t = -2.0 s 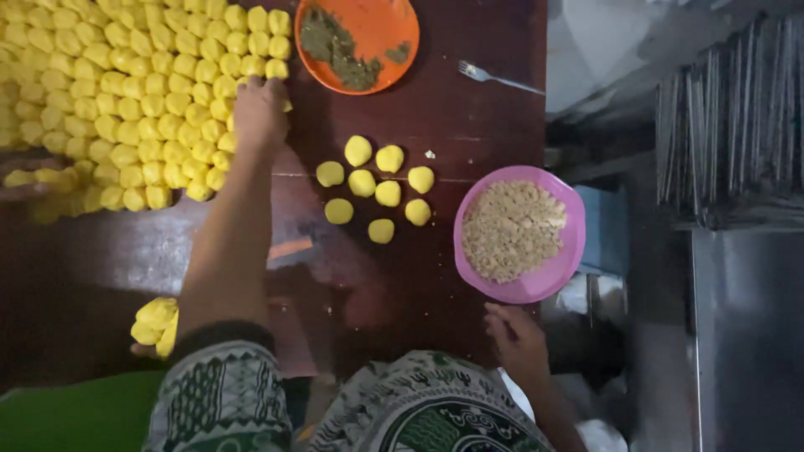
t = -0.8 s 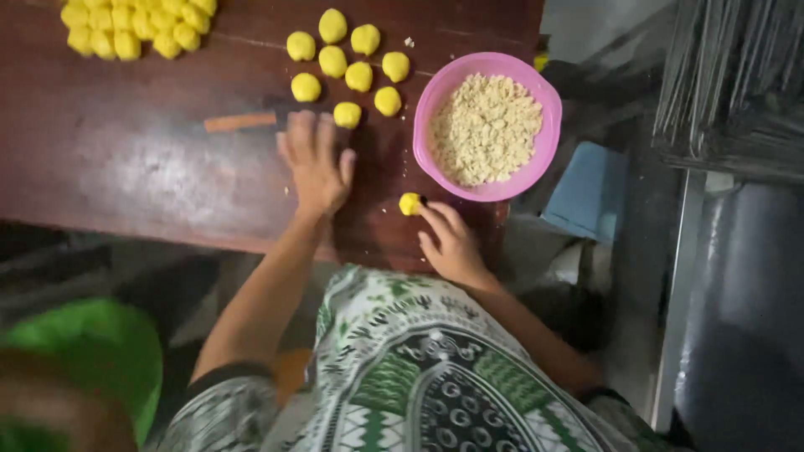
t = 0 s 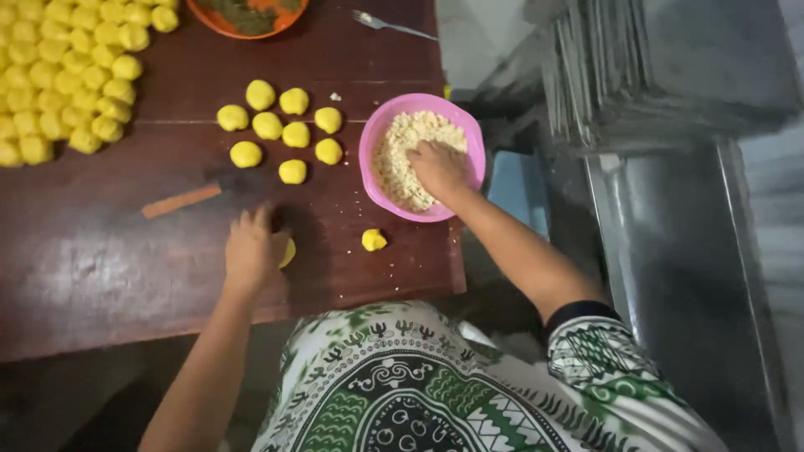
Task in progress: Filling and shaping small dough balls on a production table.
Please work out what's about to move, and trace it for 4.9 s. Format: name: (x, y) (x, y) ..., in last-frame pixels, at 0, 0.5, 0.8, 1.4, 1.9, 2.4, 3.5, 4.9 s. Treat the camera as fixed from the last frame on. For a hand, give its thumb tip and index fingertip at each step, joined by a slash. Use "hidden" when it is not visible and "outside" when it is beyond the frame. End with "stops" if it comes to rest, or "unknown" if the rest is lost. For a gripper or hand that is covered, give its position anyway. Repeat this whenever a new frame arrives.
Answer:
yellow dough ball: (285, 251) (340, 200) (351, 185) (400, 193) (370, 203) (269, 267) (272, 271) (195, 160)
yellow dough ball: (373, 240) (373, 240) (373, 240) (373, 240) (373, 240) (373, 240) (373, 240) (294, 249)
left hand: (288, 232)/(268, 203) (330, 188)/(335, 185) (349, 181)/(352, 166) (404, 189)/(410, 171) (365, 226)/(351, 178) (241, 289)/(236, 255) (253, 297)/(238, 272) (177, 205)/(137, 188)
right hand: (409, 159)/(413, 152) (400, 173)/(394, 163) (368, 196)/(363, 169) (410, 190)/(413, 178) (375, 217)/(369, 185) (268, 286)/(247, 256) (258, 274)/(257, 259) (304, 257)/(300, 229)

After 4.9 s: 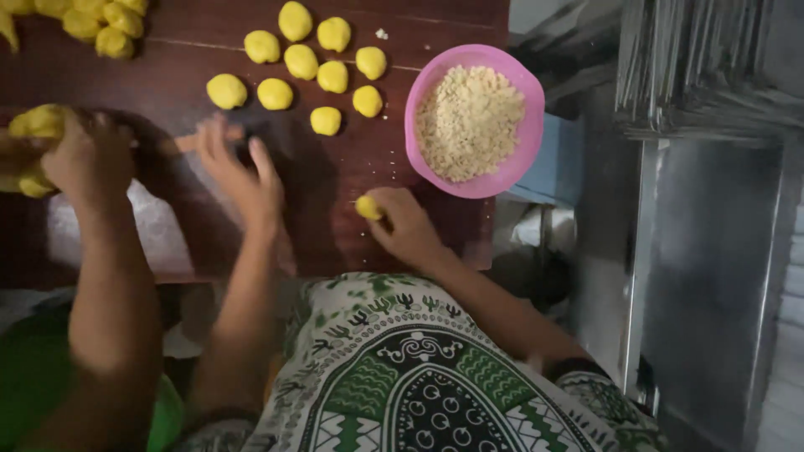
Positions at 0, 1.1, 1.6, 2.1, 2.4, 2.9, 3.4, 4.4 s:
yellow dough ball: (368, 207) (397, 218) (404, 202) (478, 158) (482, 148) (487, 158) (494, 165) (512, 152)
left hand: (255, 144)/(219, 119) (424, 155)/(420, 136) (413, 199)/(400, 189) (469, 141)/(479, 146) (485, 144)/(485, 128) (496, 159)/(492, 139) (493, 167)/(497, 140) (504, 155)/(510, 134)
right hand: (374, 216)/(374, 187) (512, 169)/(507, 141) (502, 165)/(497, 154) (510, 152)/(504, 144) (510, 153)/(503, 134) (509, 161)/(496, 140) (506, 164)/(503, 154) (518, 156)/(520, 145)

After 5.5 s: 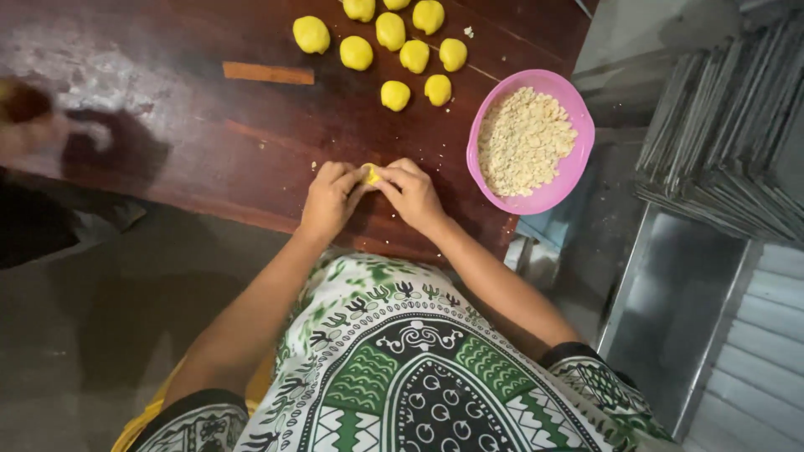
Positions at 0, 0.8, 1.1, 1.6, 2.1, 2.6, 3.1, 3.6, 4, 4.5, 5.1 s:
yellow dough ball: (371, 175) (342, 146) (321, 103) (335, 103) stops
yellow dough ball: hidden hidden hidden outside (258, 54) (308, 123) (351, 181) (380, 200) (375, 203) (506, 150) (528, 149)
left hand: (367, 192)/(365, 170) (347, 165)/(358, 146) (325, 112)/(322, 80) outside (315, 169)/(297, 131) (335, 131)/(307, 87) (385, 108)/(373, 66) (374, 169)/(370, 135) (381, 191)/(366, 174) (501, 131)/(505, 131) (533, 147)/(537, 128)
right hand: (377, 181)/(378, 171) (426, 222)/(423, 210) (415, 218)/(413, 207) (437, 227)/(435, 215) (417, 209)/(411, 196) (464, 229)/(459, 217) (538, 180)/(542, 164) (508, 136)/(512, 121) (511, 137)/(510, 130) (545, 143)/(546, 131) (545, 147)/(560, 128)

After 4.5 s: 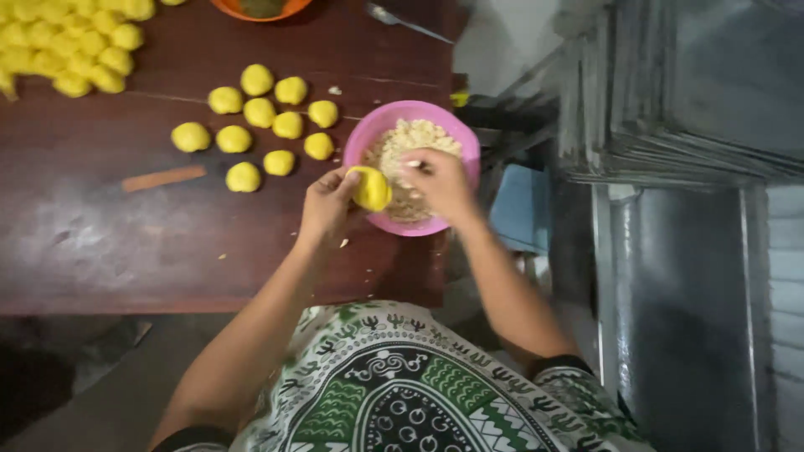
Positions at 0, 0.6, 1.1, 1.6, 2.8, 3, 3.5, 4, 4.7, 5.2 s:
yellow dough ball: (368, 188) (386, 183) (416, 186) (337, 199) (271, 246) (271, 240) hidden hidden (183, 186) (183, 186)
yellow dough ball: hidden hidden hidden hidden hidden hidden hidden hidden (63, 126) (157, 187)
left hand: (355, 173)/(362, 171) (391, 178)/(392, 160) (419, 180)/(426, 163) (324, 203)/(322, 184) (240, 261)/(236, 250) (245, 256)/(242, 250) (259, 282)/(256, 279) (199, 225)/(165, 194) (69, 137)/(60, 112) (236, 226)/(208, 195)
right hand: (402, 170)/(401, 160) (404, 173)/(412, 154) (425, 181)/(426, 170) (335, 210)/(327, 187) (258, 254)/(253, 241) (258, 252)/(251, 245) (314, 276)/(305, 266) (316, 283)/(310, 275) (336, 268)/(331, 258) (327, 252)/(321, 241)

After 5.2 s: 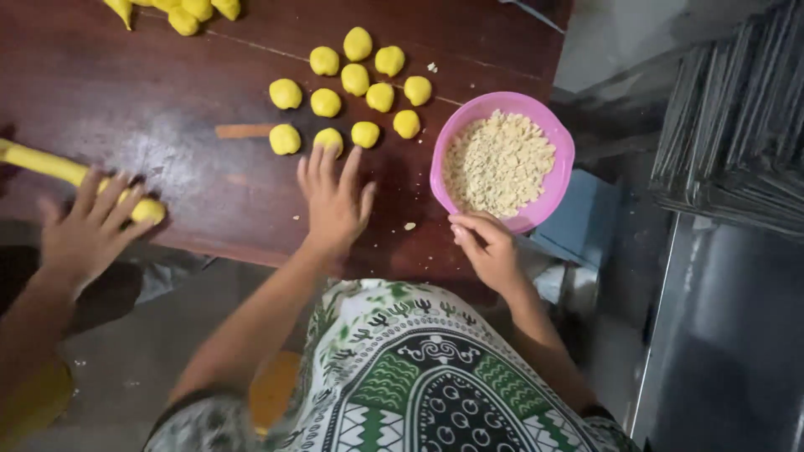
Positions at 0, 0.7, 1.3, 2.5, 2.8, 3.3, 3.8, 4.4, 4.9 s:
yellow dough ball: (309, 132) (380, 214) (398, 215) (552, 156) (545, 154) (573, 175) (566, 175) (420, 204) (364, 205)
left hand: (366, 185)/(354, 150) (398, 152)/(393, 127) (385, 213)/(380, 203) (537, 166)/(534, 143) (532, 160)/(529, 130) (559, 176)/(563, 153) (543, 185)/(550, 151) (418, 216)/(416, 189) (361, 223)/(360, 181)
right hand: (456, 230)/(452, 218) (508, 196)/(513, 179) (508, 191)/(508, 182) (555, 176)/(558, 153) (555, 171)/(567, 141) (566, 182)/(570, 165) (568, 180)/(571, 166) (430, 208)/(425, 193) (376, 213)/(373, 194)

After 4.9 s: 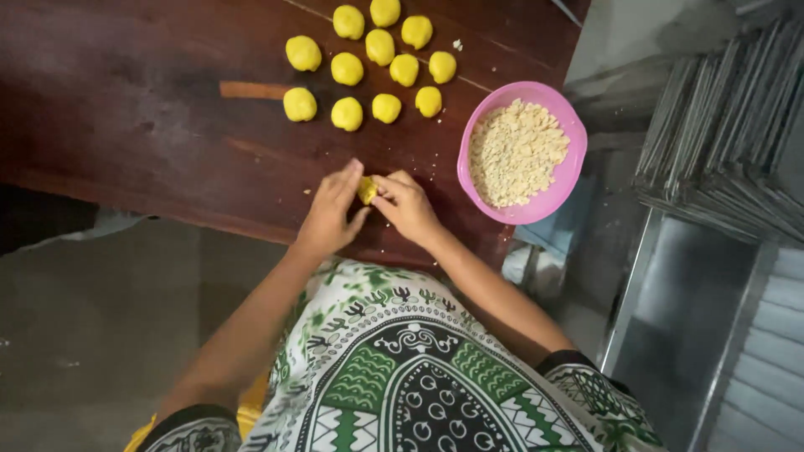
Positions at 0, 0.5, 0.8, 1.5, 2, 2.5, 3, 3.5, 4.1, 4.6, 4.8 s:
yellow dough ball: (367, 190) (364, 199) (365, 202) (340, 100) (319, 15) stops
yellow dough ball: hidden hidden hidden hidden outside (320, 187) (328, 193) (366, 187) (397, 191) (379, 196) (367, 174)
left hand: (360, 207)/(362, 164) (360, 206)/(360, 191) (353, 197)/(346, 181) (315, 43)/outside outside (328, 195)/(324, 167) (363, 131)/(344, 91) (349, 171)/(349, 157) (391, 190)/(389, 177) (379, 193)/(374, 182) (371, 163)/(369, 154)
right hand: (374, 198)/(372, 178) (375, 204)/(372, 185) (383, 205)/(376, 184) (410, 225)/(405, 213) (416, 219)/(410, 208) (426, 211)/(420, 201) (489, 222)/(486, 210) (526, 171)/(527, 148) (542, 173)/(544, 158) (529, 192)/(529, 184) (525, 186)/(523, 177)

